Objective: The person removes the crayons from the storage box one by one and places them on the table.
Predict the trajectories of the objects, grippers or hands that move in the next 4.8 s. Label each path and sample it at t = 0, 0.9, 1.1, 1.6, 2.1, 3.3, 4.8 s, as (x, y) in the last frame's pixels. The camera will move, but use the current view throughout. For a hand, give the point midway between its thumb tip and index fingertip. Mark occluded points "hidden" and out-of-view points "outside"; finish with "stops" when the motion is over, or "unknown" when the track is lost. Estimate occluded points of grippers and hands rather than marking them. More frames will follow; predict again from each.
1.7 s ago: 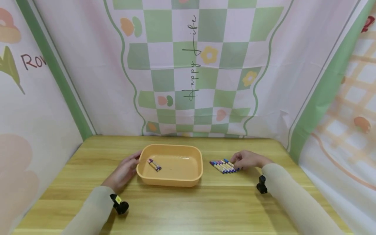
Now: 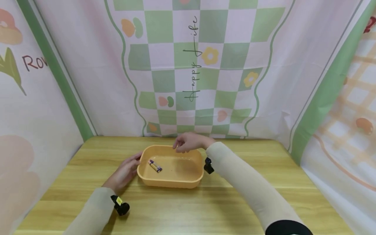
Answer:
purple crayon: (156, 164) (156, 164) (157, 165) (157, 165) (170, 156) (233, 158) (235, 166)
right hand: (183, 150) (164, 164) (164, 164) (166, 164) (178, 156) (242, 158) (229, 150)

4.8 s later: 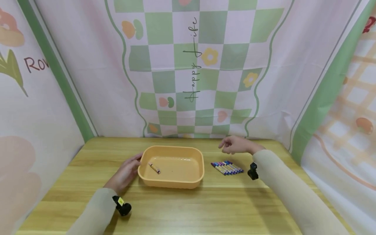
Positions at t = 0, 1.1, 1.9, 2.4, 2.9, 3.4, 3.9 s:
white crayon: (154, 168) (154, 168) (155, 169) (157, 166) (176, 150) (205, 145) (233, 156)
right hand: (230, 150) (170, 158) (162, 167) (165, 165) (184, 150) (215, 146) (242, 157)

